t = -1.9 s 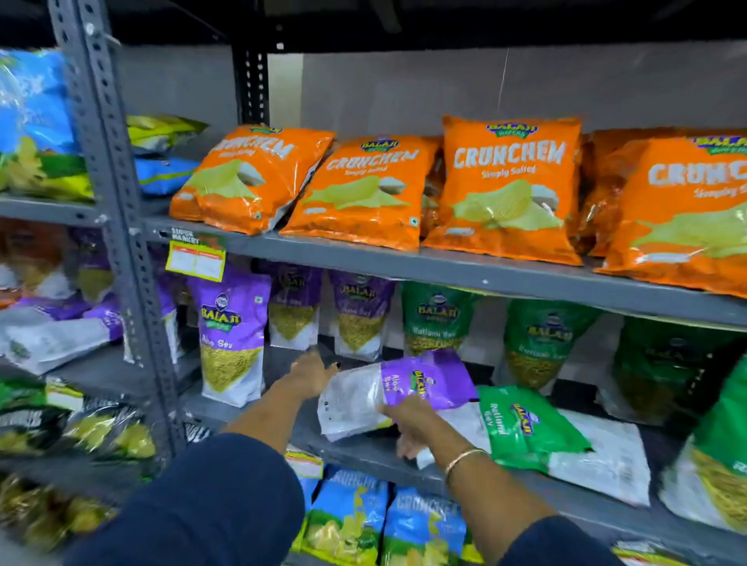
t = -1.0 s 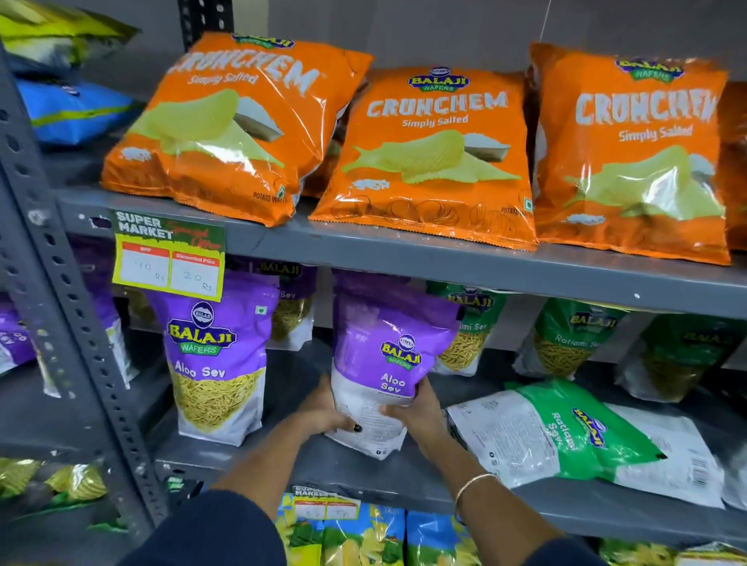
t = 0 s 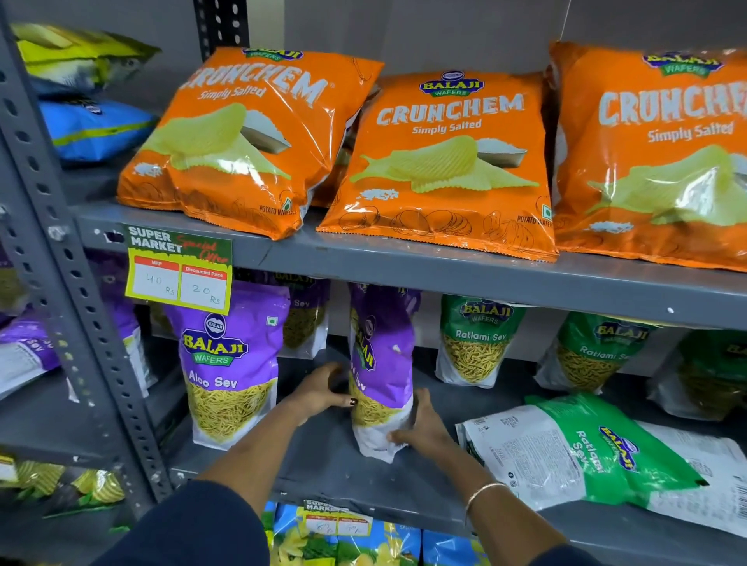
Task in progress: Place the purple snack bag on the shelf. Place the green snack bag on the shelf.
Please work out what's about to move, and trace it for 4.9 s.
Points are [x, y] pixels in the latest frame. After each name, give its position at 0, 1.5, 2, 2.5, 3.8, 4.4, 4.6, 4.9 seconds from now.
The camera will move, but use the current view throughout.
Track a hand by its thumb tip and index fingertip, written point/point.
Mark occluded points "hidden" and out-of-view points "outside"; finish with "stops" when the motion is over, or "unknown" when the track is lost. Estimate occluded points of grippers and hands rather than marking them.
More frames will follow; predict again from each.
green Ratlami Sev snack bag: [572, 453] [549, 450] [517, 413] [508, 413] [519, 416] [518, 412] [525, 412] [525, 412]
green Ratlami Sev snack bag: [694, 476] [694, 476] [694, 476] [694, 476] [694, 476] [694, 476] [656, 463] [659, 462]
left hand: [352, 409]/[343, 369] [499, 450]/[468, 420] [474, 478]/[455, 421] [439, 455]/[455, 455] [501, 460]/[470, 399] [503, 495]/[462, 473] [594, 508]/[568, 536] [645, 458]/[630, 469]
right hand: [386, 443]/[404, 404] [525, 467]/[521, 483] [529, 493]/[541, 452] [544, 488]/[563, 467] [532, 494]/[554, 440] [582, 477]/[592, 436] [653, 436]/[660, 418] [686, 435]/[680, 440]

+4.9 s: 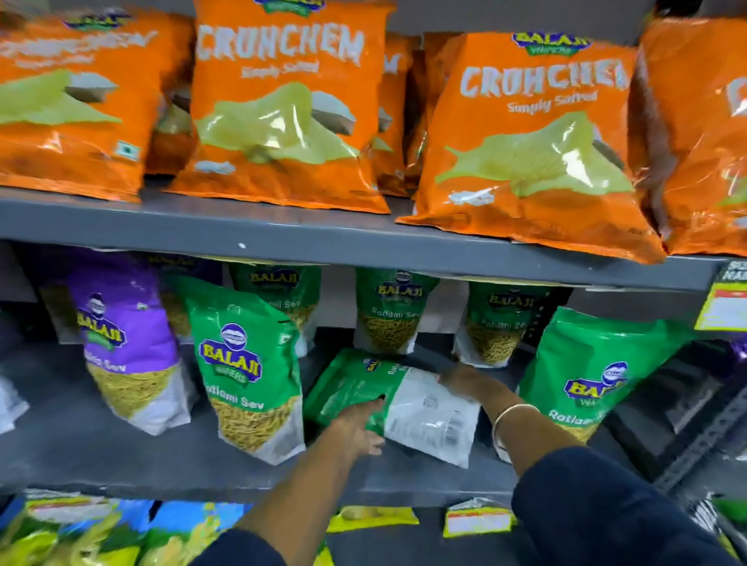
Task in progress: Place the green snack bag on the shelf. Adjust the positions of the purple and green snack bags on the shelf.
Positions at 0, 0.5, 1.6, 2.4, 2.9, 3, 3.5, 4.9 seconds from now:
green Ratlami Sev snack bag: [397, 405] [399, 405] [427, 369] [432, 372] [420, 381] [421, 380] [429, 381] [431, 377]
left hand: [392, 403]/[390, 415] [392, 406]/[381, 396] [420, 410]/[393, 355] [403, 414]/[387, 371] [400, 434]/[380, 383] [399, 442]/[382, 389] [370, 454]/[353, 445] [113, 402]/[109, 356]
right hand: [439, 379]/[437, 385] [416, 410]/[429, 402] [423, 428]/[436, 384] [429, 424]/[451, 381] [442, 384]/[446, 358] [431, 428]/[440, 390] [421, 480]/[445, 490] [124, 412]/[180, 378]

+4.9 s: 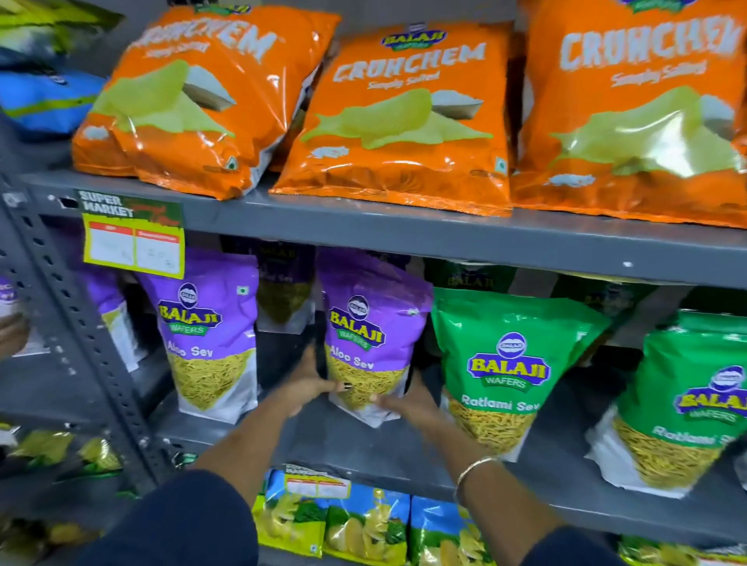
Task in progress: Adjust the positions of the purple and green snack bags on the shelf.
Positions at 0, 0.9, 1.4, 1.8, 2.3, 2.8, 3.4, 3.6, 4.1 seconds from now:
purple Aloo Sev snack bag: [369, 338] [336, 353] [329, 354] stops
green Ratlami Sev snack bag: [504, 373] [504, 373] [504, 373] [504, 373] [489, 390] [491, 393] [488, 384] stops
green Ratlami Sev snack bag: [691, 408] [691, 408] [691, 408] [691, 408] [691, 408] [691, 408] [691, 408] [691, 408] [658, 398]
left hand: [351, 395]/[324, 349] [325, 417]/[300, 371] [315, 415]/[276, 400] [469, 448]/[427, 394] [480, 455]/[427, 405] [471, 448]/[428, 401] [478, 450]/[429, 408] [532, 485]/[501, 455] [645, 463]/[590, 413]
right hand: [363, 405]/[387, 376] [341, 423]/[362, 375] [364, 445]/[382, 427] [517, 455]/[529, 421] [547, 359]/[595, 326] [529, 363]/[541, 355] [524, 459]/[538, 447] [661, 498]/[677, 503] [667, 466]/[676, 433]

